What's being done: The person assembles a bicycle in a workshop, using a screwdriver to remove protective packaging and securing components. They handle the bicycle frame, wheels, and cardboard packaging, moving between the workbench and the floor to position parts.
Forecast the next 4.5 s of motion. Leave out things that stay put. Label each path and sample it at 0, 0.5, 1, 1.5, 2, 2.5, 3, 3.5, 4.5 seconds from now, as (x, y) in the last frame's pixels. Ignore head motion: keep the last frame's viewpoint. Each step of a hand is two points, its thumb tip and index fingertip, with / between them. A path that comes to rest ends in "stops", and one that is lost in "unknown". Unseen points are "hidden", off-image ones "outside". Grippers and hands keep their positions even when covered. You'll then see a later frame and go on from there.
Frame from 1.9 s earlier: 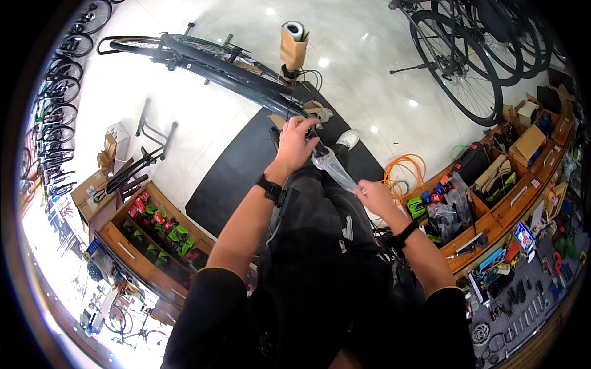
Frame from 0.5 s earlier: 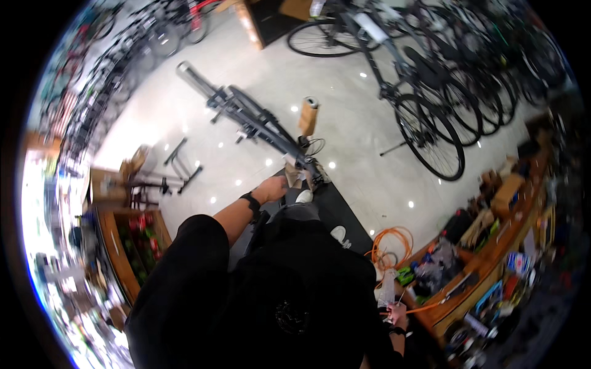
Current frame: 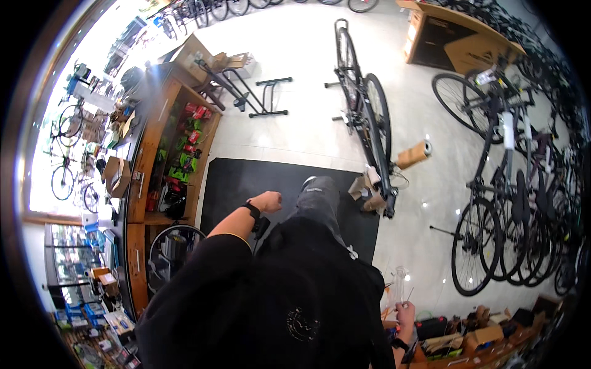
clear plastic bag: (401, 284) (388, 198) (345, 62) (345, 18) outside outside outside hidden hidden
screwdriver with green and white handle: (406, 303) (416, 202) (358, 58) (354, 14) (360, 5) outside outside outside (256, 13)
left hand: (280, 208)/(279, 203) (256, 175)/(257, 176) (239, 141)/(238, 142) (247, 91)/(246, 94) (254, 45)/(254, 48) (276, 16)/(276, 18) outside/(307, 2) outside (340, 16)/(343, 19)
right hand: (397, 304)/(399, 306) (408, 207)/(415, 212) (351, 59)/(357, 63) (348, 15)/(350, 18) (354, 7)/(355, 9) outside outside outside (258, 10)/(257, 13)

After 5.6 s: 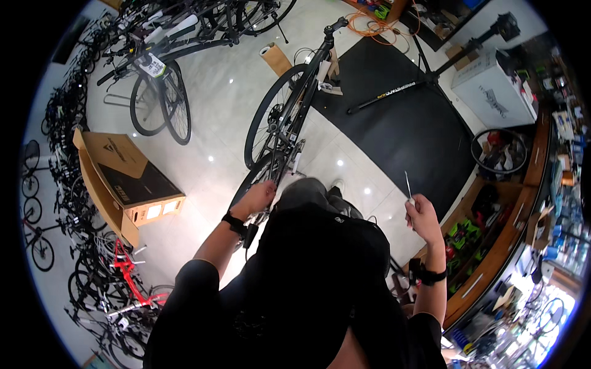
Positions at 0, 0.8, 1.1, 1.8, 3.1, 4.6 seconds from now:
screwdriver with green and white handle: (410, 196) (369, 31) (316, 28) (266, 59) (291, 71) (289, 77)
rolled cardboard sleeve with foam lining: (275, 59) (275, 59) (275, 59) (266, 52) (353, 134) (380, 130)
left hand: (273, 194)/(273, 189) (306, 74)/(304, 74) (301, 70)/(298, 72) (341, 87)/(337, 89) (362, 124)/(352, 142) (384, 119)/(377, 138)
right hand: (407, 204)/(408, 206) (358, 22)/(362, 22) (310, 19)/(307, 18) (268, 44)/(265, 44) (289, 63)/(288, 61) (291, 68)/(288, 67)

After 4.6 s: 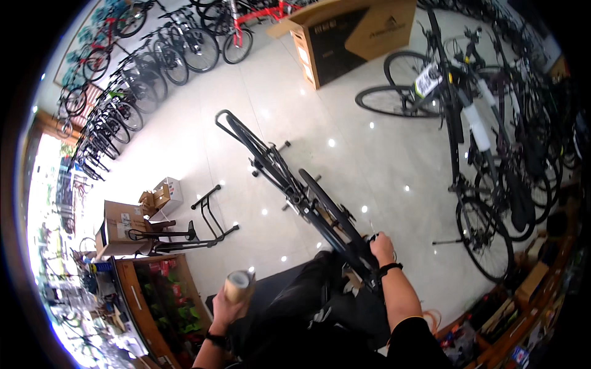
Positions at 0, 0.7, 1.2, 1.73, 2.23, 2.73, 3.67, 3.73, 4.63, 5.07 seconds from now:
screwdriver with green and white handle: (375, 233) (223, 221) (238, 116) (259, 47) (185, 199) (148, 288) (134, 296) (134, 296) hidden hidden
rolled cardboard sleeve with foam lining: (238, 289) (184, 224) (170, 148) (259, 4) hidden hidden hidden hidden hidden hidden
left hand: (246, 298)/(234, 283) (186, 239)/(179, 224) (164, 179)/(160, 169) (169, 246)/(167, 245) (177, 269)/(178, 271) (235, 322)/(237, 323) (236, 312)/(240, 310) (234, 310)/(237, 307) (197, 295)/(203, 292) (198, 287)/(201, 280)
right hand: (374, 240)/(379, 238) (196, 223)/(198, 205) (185, 136)/(189, 132) (245, 52)/(248, 46) (166, 200)/(168, 201) (132, 292)/(136, 292) (105, 323)/(108, 324) (104, 318)/(107, 319) (150, 363)/(152, 362) outside

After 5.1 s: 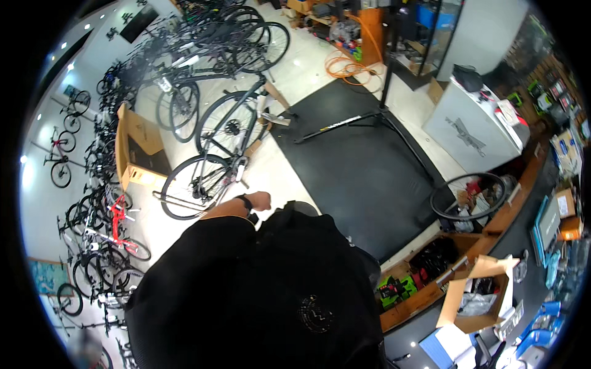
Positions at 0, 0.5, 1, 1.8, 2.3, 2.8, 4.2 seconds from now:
black scissors: hidden hidden hidden (256, 20) (259, 15) (259, 43) (262, 81)
black partly assembled bicycle: (222, 148) (222, 148) (222, 148) (222, 148) (222, 148) (222, 148) (237, 137)
left hand: (270, 209)/(264, 208) (264, 187)/(261, 189) (253, 177)/(250, 178) (249, 159)/(248, 162) (232, 111)/(233, 112) (225, 88)/(223, 90) (237, 91)/(235, 94)
right hand: (467, 269)/(467, 268) (446, 178)/(449, 182) (424, 12)/(430, 17) (251, 23)/(255, 24) (255, 19)/(260, 17) (259, 43)/(265, 39) (261, 82)/(268, 77)

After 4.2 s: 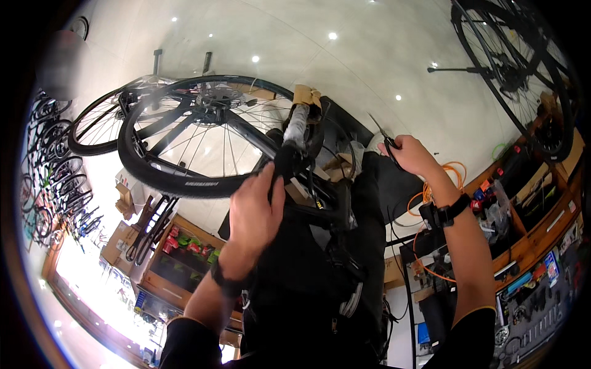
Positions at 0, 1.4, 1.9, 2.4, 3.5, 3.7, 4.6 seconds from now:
black scissors: (387, 139) (322, 102) (321, 101) (323, 99) (281, 88) (282, 89) (276, 86)
black partly assembled bicycle: (217, 134) (207, 139) (207, 140) (206, 140) (192, 135) stops
left hand: (280, 181)/(272, 166) (263, 229)/(254, 201) (263, 234)/(256, 205) (268, 235)/(256, 203) (258, 229)/(255, 198) (260, 234)/(260, 206) (257, 236)/(259, 205)
right hand: (378, 145)/(399, 156) (314, 93)/(321, 107) (314, 89)/(318, 103) (316, 89)/(322, 100) (278, 92)/(291, 90) (278, 93)/(290, 91) (275, 90)/(284, 87)

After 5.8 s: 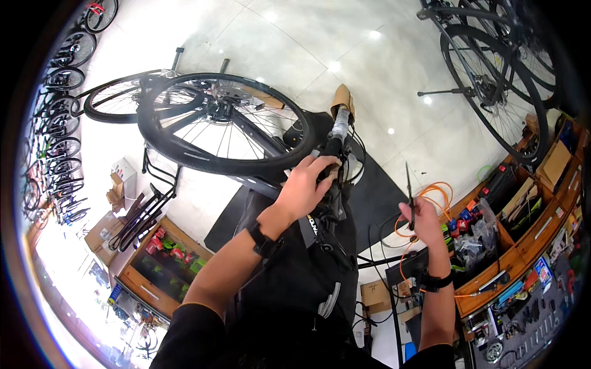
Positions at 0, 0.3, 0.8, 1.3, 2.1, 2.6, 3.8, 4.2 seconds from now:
black scissors: (410, 200) (396, 224) (416, 239) (293, 282) (118, 293) (143, 314) hidden hidden
black partly assembled bicycle: (226, 129) (229, 127) (212, 114) stops
left hand: (331, 175)/(334, 159) (318, 160)/(315, 142) (257, 232)/(256, 216) (196, 274)/(197, 261) (118, 296)/(120, 290) (139, 311)/(141, 308) (139, 320)/(139, 321) (113, 319)/(110, 319)
right hand: (400, 205)/(407, 212) (390, 229)/(398, 232) (410, 249)/(419, 248) (299, 296)/(310, 293) (119, 295)/(119, 290) (110, 284)/(111, 282) (176, 276)/(182, 279) (195, 283)/(201, 280)

